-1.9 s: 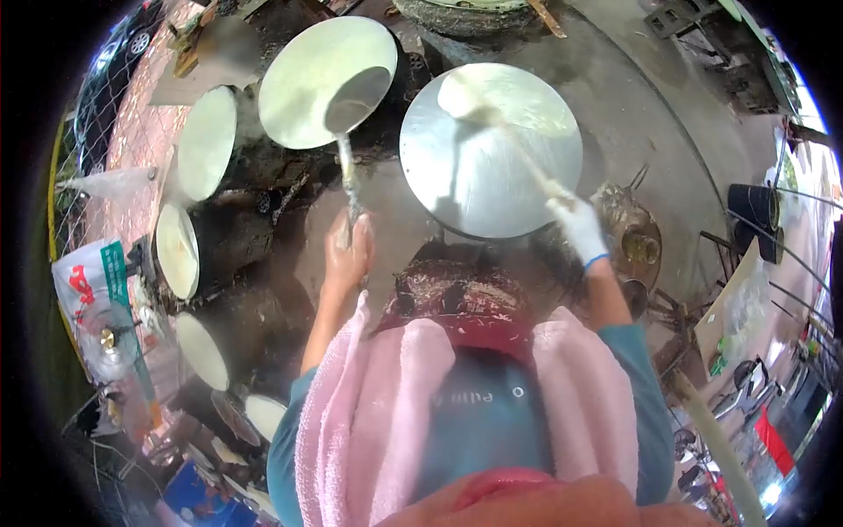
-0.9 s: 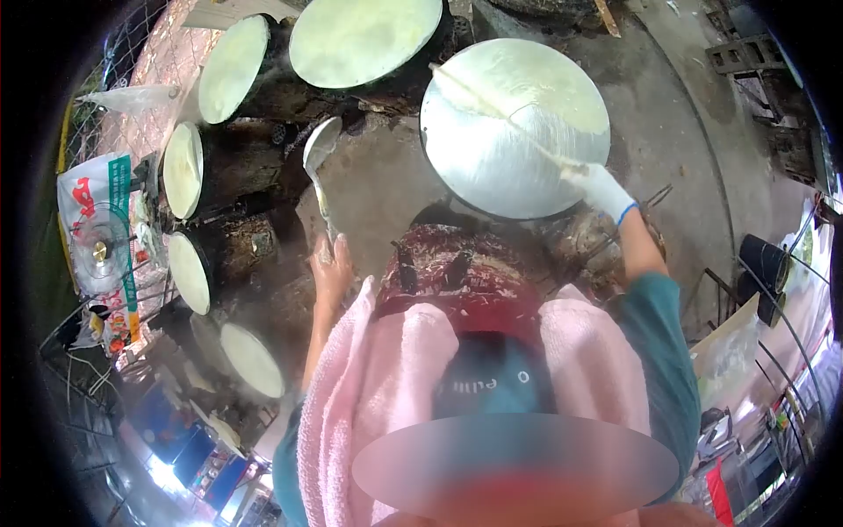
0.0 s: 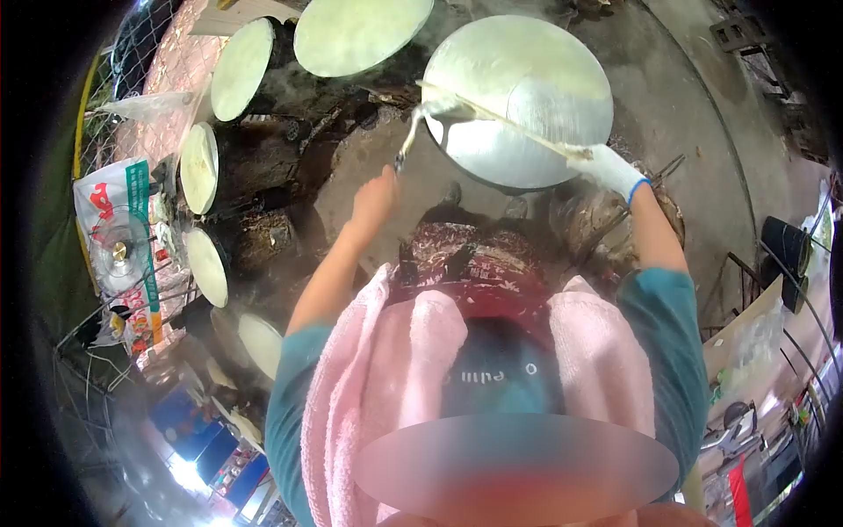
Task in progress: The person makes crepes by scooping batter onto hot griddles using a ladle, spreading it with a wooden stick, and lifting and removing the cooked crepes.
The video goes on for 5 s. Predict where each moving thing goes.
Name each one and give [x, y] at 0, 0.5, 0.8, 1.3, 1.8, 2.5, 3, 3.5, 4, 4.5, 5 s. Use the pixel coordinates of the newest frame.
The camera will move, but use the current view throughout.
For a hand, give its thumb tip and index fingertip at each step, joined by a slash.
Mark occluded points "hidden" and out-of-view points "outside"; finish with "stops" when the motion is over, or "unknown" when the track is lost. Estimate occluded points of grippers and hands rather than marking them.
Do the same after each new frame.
metal ladle: [414, 125] [320, 131] [293, 150] [257, 180] [287, 198] [310, 217] [318, 209] [352, 189] [410, 142] [471, 133] [384, 146]
long wooden stick: [511, 126] [442, 138] [452, 143] [500, 151] [558, 170] [579, 142] [592, 127] [565, 180] [569, 161] [501, 168] [534, 177]
left hand: [401, 181]/[389, 177] [325, 196]/[329, 190] [296, 208]/[301, 207] [280, 227]/[286, 229] [318, 244]/[323, 247] [343, 267]/[350, 269] [351, 267]/[360, 267] [375, 253]/[377, 257] [413, 201]/[410, 215] [478, 151]/[478, 157] [360, 163]/[373, 172]
right hand: [569, 166]/[565, 155] [434, 153]/[428, 159] [436, 167]/[438, 177] [489, 197]/[501, 207] [555, 204]/[556, 212] [596, 194]/[608, 179] [590, 176]/[603, 160] [566, 223]/[564, 212] [576, 210]/[579, 198] [493, 225]/[498, 219] [527, 209]/[528, 201]

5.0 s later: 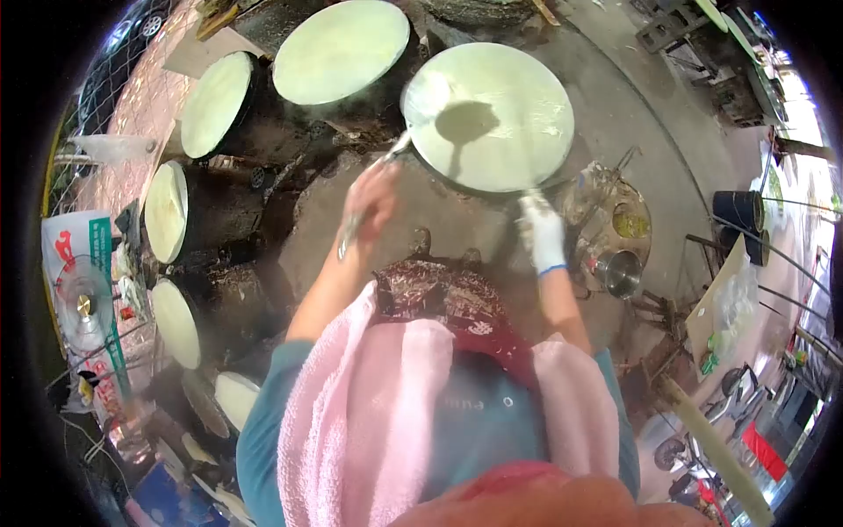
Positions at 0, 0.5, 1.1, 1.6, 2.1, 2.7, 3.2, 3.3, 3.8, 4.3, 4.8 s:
metal ladle: [402, 142] [193, 252] [176, 362] [155, 356] [121, 283] [156, 190] [175, 226] [180, 257] [312, 473] [337, 440] [352, 453]
long wooden stick: [527, 171] [423, 174] [158, 192] [133, 179] [148, 96] outside outside outside [232, 336] [306, 383] [362, 417]
thin round crepe: [165, 211] [165, 211] [165, 211] [152, 220] [168, 149] outside outside stops
left hand: [376, 161]/[392, 167] [201, 275]/[208, 271] [187, 377]/[184, 367] [160, 367]/[162, 357] [127, 295]/[130, 293] [155, 211]/[163, 204] [177, 251]/[180, 242] [187, 281]/[188, 277] [320, 466]/[324, 462] [350, 444]/[355, 441] [358, 452]/[355, 447]
right hand: [526, 200]/[524, 195] [453, 236]/[460, 219] [159, 205]/[166, 201] [140, 192]/[141, 183] [151, 122]/[161, 102] outside outside outside [268, 337]/[257, 323] [320, 381]/[309, 369] [369, 402]/[374, 397]

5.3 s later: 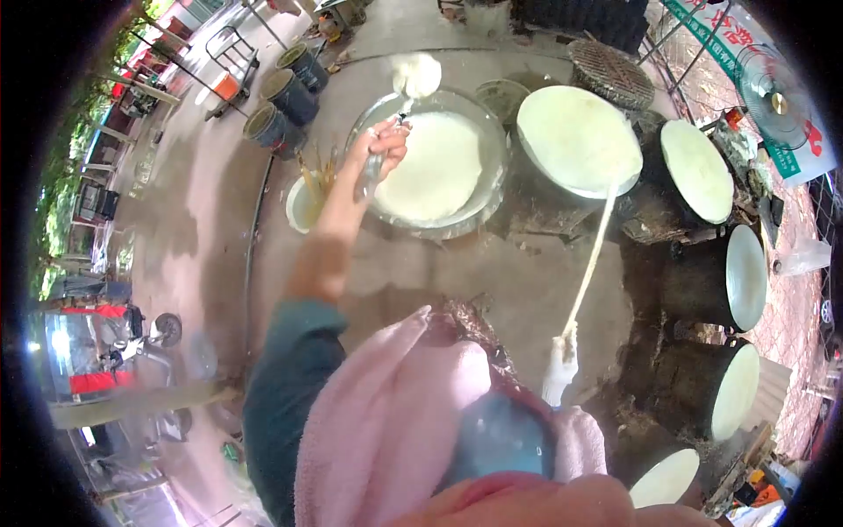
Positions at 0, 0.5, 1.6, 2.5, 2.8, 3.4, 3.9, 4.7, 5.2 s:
metal ladle: [402, 115] [575, 109] [772, 299] [770, 223] [778, 210] [766, 230] [753, 232] [749, 245] [758, 236]
long wooden stick: [589, 270] [652, 304] [760, 331] [767, 315] [764, 308] [766, 302] [761, 299] [758, 304] [757, 274]
left hand: [392, 116]/[404, 123] [565, 114]/[569, 131] [772, 308]/[769, 309] [765, 233]/[761, 237] [774, 230]/[771, 233] [764, 245]/[760, 249] [752, 247]/[747, 250] [741, 250]/[738, 243] [751, 242]/[747, 239]
right hand: [556, 340]/[575, 326] [615, 351]/[628, 349] [751, 340]/[750, 347] [761, 325]/[756, 329] [763, 328]/[759, 329] [767, 324]/[761, 326] [765, 329]/[760, 326] [760, 327]/[755, 330] [753, 281]/[746, 280]

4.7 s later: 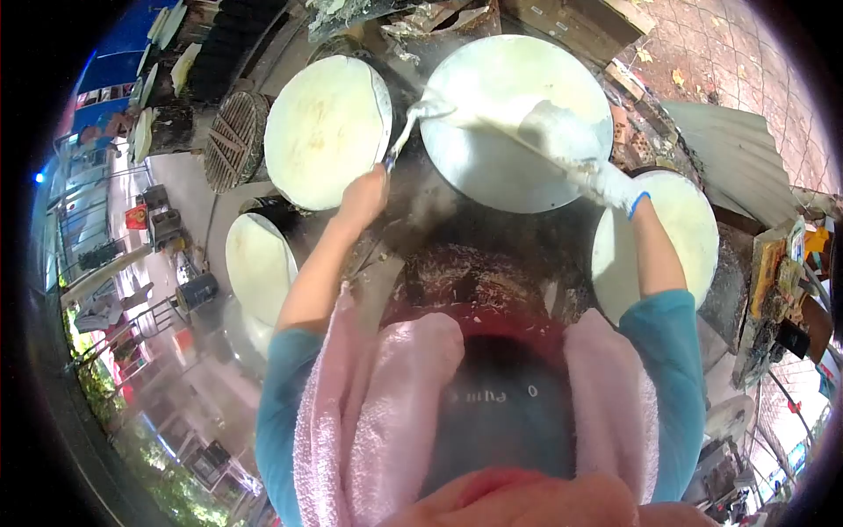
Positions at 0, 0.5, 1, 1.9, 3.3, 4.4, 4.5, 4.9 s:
metal ladle: [406, 132] [362, 156] [302, 180] [359, 216] [468, 123] [402, 134] [370, 146] [224, 254]
long wooden stick: [533, 149] [448, 158] [471, 195] [534, 201] [574, 226] [541, 203] [499, 220] [448, 202]
left hand: [388, 178]/[378, 176] [350, 203]/[350, 198] [305, 232]/[303, 223] [368, 263]/[366, 272] [460, 152]/[454, 159] [371, 159]/[386, 170] [338, 162]/[354, 171] [226, 278]/[236, 274]
right hand: [570, 180]/[571, 183] [439, 195]/[438, 193] [462, 206]/[453, 210] [539, 245]/[549, 234] [569, 246]/[570, 236] [528, 244]/[540, 234] [502, 253]/[518, 241] [472, 255]/[485, 228]

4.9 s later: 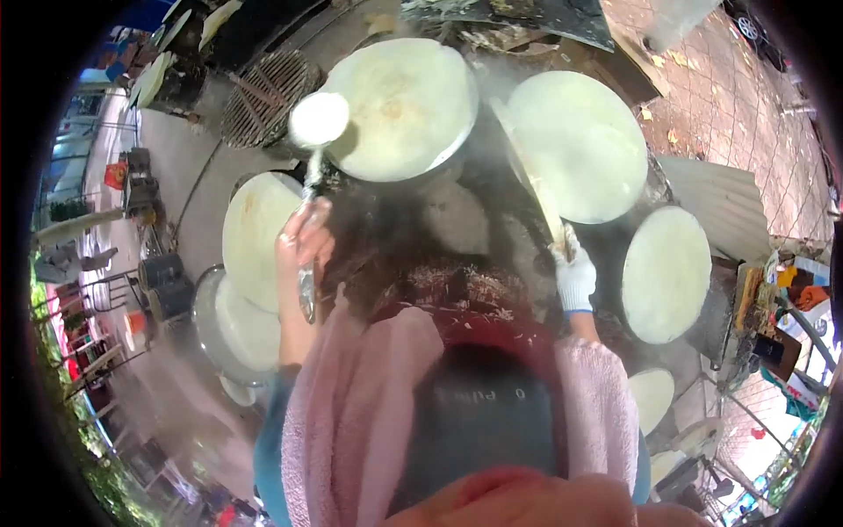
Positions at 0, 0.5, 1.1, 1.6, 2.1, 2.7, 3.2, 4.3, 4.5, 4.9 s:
metal ladle: [314, 171] [227, 298] [247, 403] [246, 427] [240, 427] [211, 413] [211, 408] [203, 371] [203, 363] [200, 355]
long wooden stick: [540, 198] [467, 91] [305, 39] [122, 196] [260, 176] [198, 293] [206, 278] [139, 75] [240, 49] [311, 75]
thin round crepe: [398, 108] [398, 108] [349, 120] [184, 236] [266, 246] [226, 291] [238, 275] [180, 126] [216, 106] [257, 111]
thin round crepe: [259, 237] [259, 237] [259, 237] [259, 237] hidden hidden [271, 249] [211, 99] hidden hidden
left hand: [300, 205]/[321, 202] [237, 331]/[237, 317] [262, 425]/[264, 429] [259, 443]/[259, 434] [250, 442]/[252, 433] [220, 428]/[222, 422] [221, 424]/[222, 417] [210, 387]/[210, 380] [210, 381]/[210, 375] [207, 378]/[206, 371]
right hand: [555, 248]/[570, 226] [472, 116]/[485, 103] [344, 67]/[339, 44] [131, 215]/[133, 193] [276, 206]/[277, 191] [223, 318]/[226, 293] [224, 289]/[223, 279] [150, 92]/[156, 77] [238, 74]/[247, 68] [307, 89]/[318, 83]

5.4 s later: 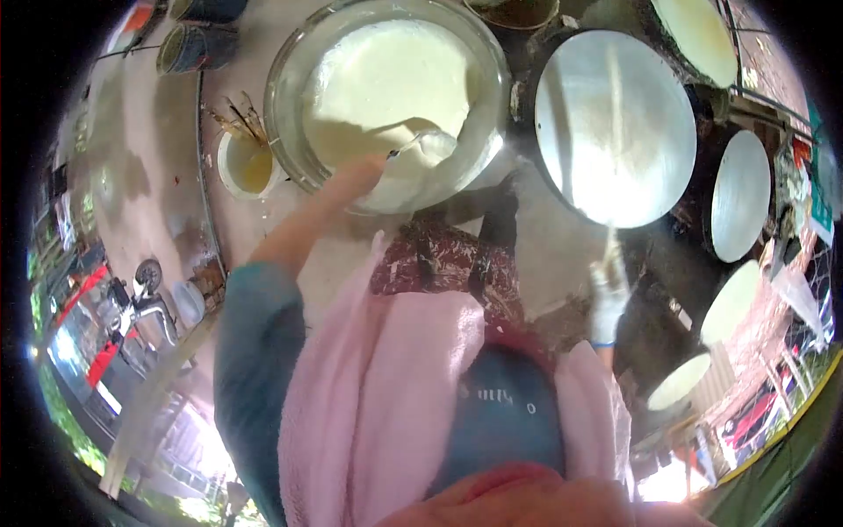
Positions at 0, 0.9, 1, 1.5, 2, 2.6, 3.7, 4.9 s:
metal ladle: [408, 145] [386, 316] [355, 389] [305, 235] [684, 194] [640, 61] [441, 176] [484, 226]
long wooden stick: [614, 184] [445, 322] [459, 350] [602, 344] [671, 266] [683, 193] [653, 148] [657, 163]
left hand: [380, 162]/[378, 162] [373, 323]/[387, 319] [328, 385]/[352, 406] [335, 255]/[352, 274] [684, 193]/[680, 211] [632, 135]/[624, 123] [465, 243]/[459, 228] [519, 281]/[511, 274]
right hand: [593, 264]/[618, 246] [465, 380]/[469, 363] [472, 401]/[483, 382] [540, 383]/[560, 370] [640, 307]/[657, 296] [669, 228]/[662, 217] [666, 193]/[658, 185] [695, 194]/[684, 176]

